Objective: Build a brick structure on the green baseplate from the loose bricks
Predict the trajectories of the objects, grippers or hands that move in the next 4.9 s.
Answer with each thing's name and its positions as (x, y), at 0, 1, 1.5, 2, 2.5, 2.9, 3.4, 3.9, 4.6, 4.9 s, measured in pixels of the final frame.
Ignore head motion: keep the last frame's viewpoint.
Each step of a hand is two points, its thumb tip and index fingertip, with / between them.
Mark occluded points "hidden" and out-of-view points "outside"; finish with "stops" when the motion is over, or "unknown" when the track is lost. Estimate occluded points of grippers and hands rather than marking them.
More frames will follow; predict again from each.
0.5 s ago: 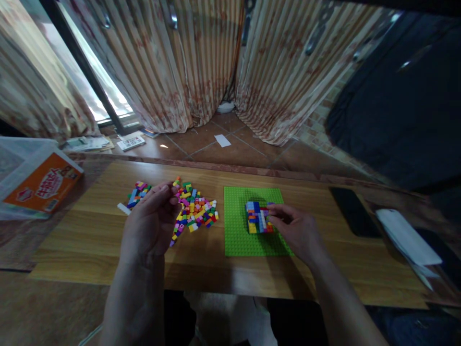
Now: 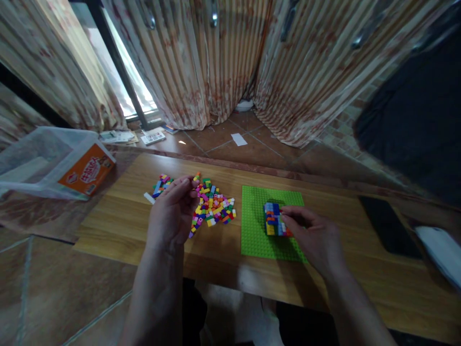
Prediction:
left hand: (191, 182)/(191, 179) (149, 181)/(147, 180) (146, 181)/(144, 181) (151, 182)/(149, 180) (152, 184)/(150, 180) (155, 184)/(153, 179) stops
right hand: (282, 215)/(279, 212) (198, 235)/(192, 234) (189, 237)/(186, 236) (192, 239)/(192, 234) (203, 223)/(199, 225) (243, 206)/(232, 205) (241, 212)/(231, 215) (233, 214)/(225, 215) stops

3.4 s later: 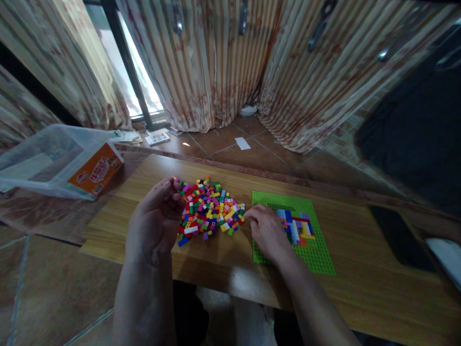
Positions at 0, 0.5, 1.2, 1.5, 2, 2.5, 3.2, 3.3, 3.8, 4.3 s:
small lime green brick: hidden hidden hidden hidden hidden hidden hidden (237, 206) (243, 203) (256, 206)
left hand: (172, 185)/(171, 182) (172, 186)/(171, 182) (173, 185)/(173, 182) (173, 185)/(173, 181) (177, 185)/(176, 182) (178, 184)/(176, 182) (180, 185)/(179, 181) (180, 185)/(179, 181) (203, 186)/(201, 185) (263, 208)/(262, 212)
right hand: (252, 217)/(242, 220) (244, 219)/(236, 220) (246, 219)/(236, 220) (247, 219)/(238, 219) (248, 220)/(237, 220) (241, 221)/(233, 221) (239, 215)/(234, 215) (242, 212)/(236, 212) (247, 210)/(241, 208) (259, 209)/(254, 210)

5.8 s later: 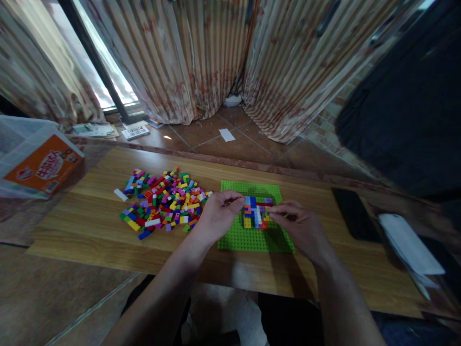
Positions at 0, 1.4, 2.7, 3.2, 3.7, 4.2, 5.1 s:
left hand: (247, 201)/(249, 205) (239, 202)/(245, 205) (162, 168)/(165, 171) (132, 173)/(132, 173) (120, 175)/(120, 176) (114, 175)/(113, 175) (117, 174)/(115, 176)
right hand: (270, 214)/(267, 212) (266, 215)/(264, 215) (237, 209)/(233, 212) (196, 223)/(191, 223) (187, 230)/(182, 228) (192, 218)/(188, 219) (199, 221)/(199, 218)

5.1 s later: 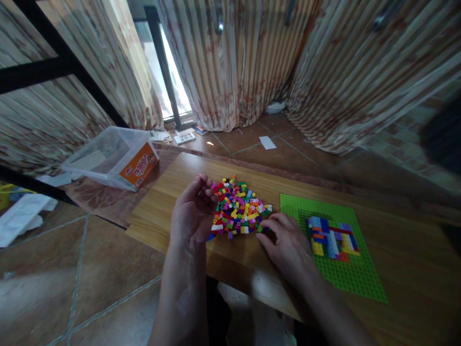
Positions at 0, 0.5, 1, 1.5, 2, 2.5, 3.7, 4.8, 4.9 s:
small lime green brick: (259, 229) (263, 227) (295, 222) (343, 232) (339, 237) (339, 236) hidden hidden hidden
left hand: (203, 178)/(204, 180) (202, 178)/(204, 178) (209, 180)/(214, 179) (224, 180)/(230, 180) (226, 181)/(234, 180) (224, 181)/(231, 180) (219, 179)/(221, 179) (189, 179)/(190, 180) (189, 180)/(190, 180)
right hand: (260, 232)/(259, 229) (264, 230)/(261, 230) (301, 225)/(290, 223) (350, 237)/(338, 234) (345, 240)/(333, 240) (344, 238)/(337, 236) (360, 223)/(357, 221) (241, 218)/(234, 216) (241, 218)/(235, 218)

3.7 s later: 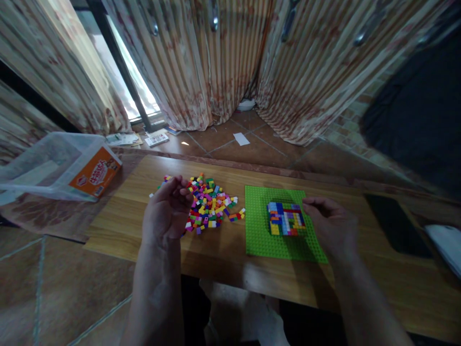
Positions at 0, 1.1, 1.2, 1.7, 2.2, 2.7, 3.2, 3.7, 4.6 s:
small lime green brick: hidden hidden hidden hidden (209, 216) (217, 202) (217, 202) (218, 197) (247, 186)
left hand: (177, 180)/(178, 180) (145, 183)/(145, 183) (145, 183)/(145, 184) (147, 182)/(146, 184) (152, 180)/(154, 183) (215, 201)/(218, 206) (213, 202)/(223, 201) (214, 200)/(218, 203) (222, 205)/(226, 213)
right hand: (303, 203)/(302, 202) (208, 214)/(201, 213) (208, 214)/(203, 215) (216, 215)/(212, 215) (210, 214)/(209, 217) (220, 208)/(216, 201) (221, 207)/(212, 198) (223, 205)/(214, 197) (248, 192)/(243, 186)

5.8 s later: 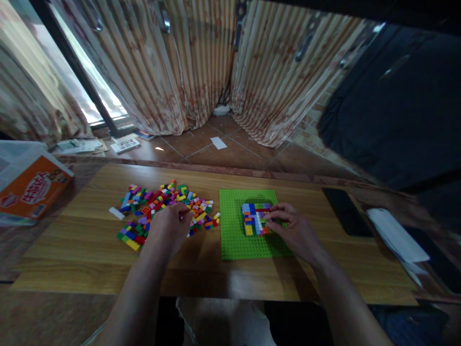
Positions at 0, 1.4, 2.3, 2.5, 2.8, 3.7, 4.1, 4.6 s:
left hand: (190, 213)/(190, 218) (190, 205)/(189, 205) (192, 203)/(193, 204) (187, 202)/(189, 205) (169, 197)/(174, 200) (152, 195)/(158, 201) (129, 193)/(137, 195) (82, 194)/(90, 194)
right hand: (267, 222)/(264, 221) (266, 218)/(265, 217) (247, 227)/(254, 202) (244, 235)/(247, 205) (246, 228)/(249, 202) (211, 226)/(203, 218) (202, 224)/(196, 216) (163, 248)/(152, 250)

